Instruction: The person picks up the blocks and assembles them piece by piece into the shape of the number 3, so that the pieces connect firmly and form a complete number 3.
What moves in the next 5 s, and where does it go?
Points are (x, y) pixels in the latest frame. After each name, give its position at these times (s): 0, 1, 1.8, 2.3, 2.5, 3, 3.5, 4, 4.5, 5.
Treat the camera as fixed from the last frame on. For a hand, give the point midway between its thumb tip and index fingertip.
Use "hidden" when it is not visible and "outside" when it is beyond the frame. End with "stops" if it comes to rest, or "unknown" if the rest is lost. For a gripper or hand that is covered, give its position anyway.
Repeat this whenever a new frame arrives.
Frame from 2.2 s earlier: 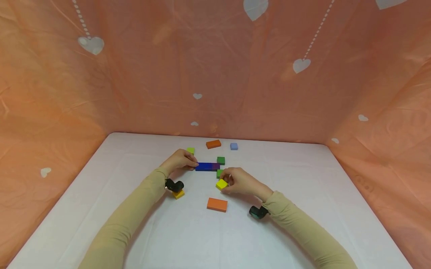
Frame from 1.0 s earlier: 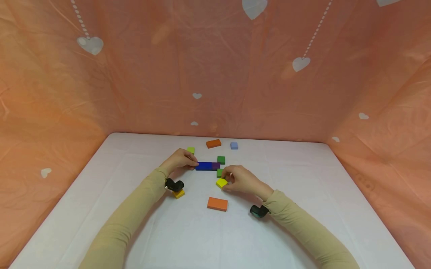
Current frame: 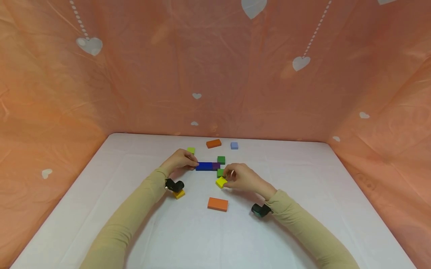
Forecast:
orange rectangular block: (218, 204) (218, 204) (218, 204) (218, 204) (218, 204) (213, 194) (209, 190) stops
right hand: (221, 182) (218, 189) (210, 204) (210, 205) (210, 204) (205, 196) (201, 190) (201, 189) (203, 189) (206, 188)

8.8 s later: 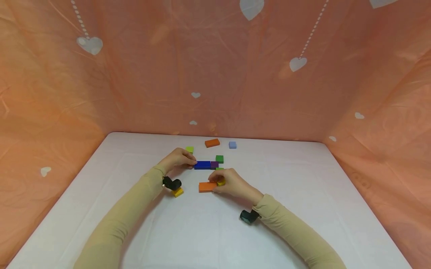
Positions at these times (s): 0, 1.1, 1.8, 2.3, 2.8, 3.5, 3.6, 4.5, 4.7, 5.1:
golden yellow square block: (178, 192) (178, 192) (178, 192) (178, 192) (178, 191) (177, 190) (178, 190) (190, 186) stops
left hand: (193, 162) (190, 162) (177, 168) (172, 180) (175, 188) (175, 191) (176, 191) (188, 186) stops

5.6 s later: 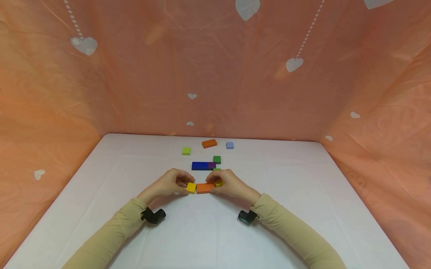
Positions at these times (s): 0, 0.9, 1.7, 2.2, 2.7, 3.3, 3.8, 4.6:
right hand: (205, 187) (205, 188) (205, 187) (205, 187) (205, 187) (210, 173) (219, 155) (234, 146)

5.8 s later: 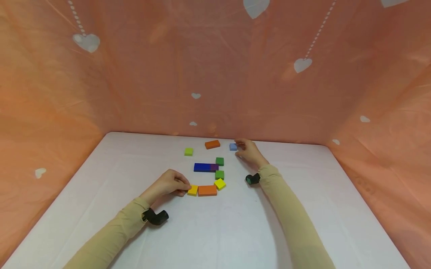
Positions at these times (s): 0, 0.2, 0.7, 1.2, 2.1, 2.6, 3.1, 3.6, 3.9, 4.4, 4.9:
light blue square block: (233, 147) (233, 147) (233, 148) (232, 148) (224, 151) (221, 152) stops
right hand: (233, 147) (233, 147) (231, 147) (230, 147) (221, 150) (218, 151) (216, 151) (216, 151) (218, 151) (217, 151) (216, 144)

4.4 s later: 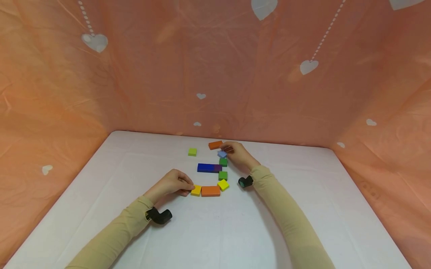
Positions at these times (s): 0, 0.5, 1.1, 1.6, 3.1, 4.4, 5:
right hand: (221, 151) (220, 145) (215, 144) (210, 143) (208, 145) (210, 146) (212, 149)

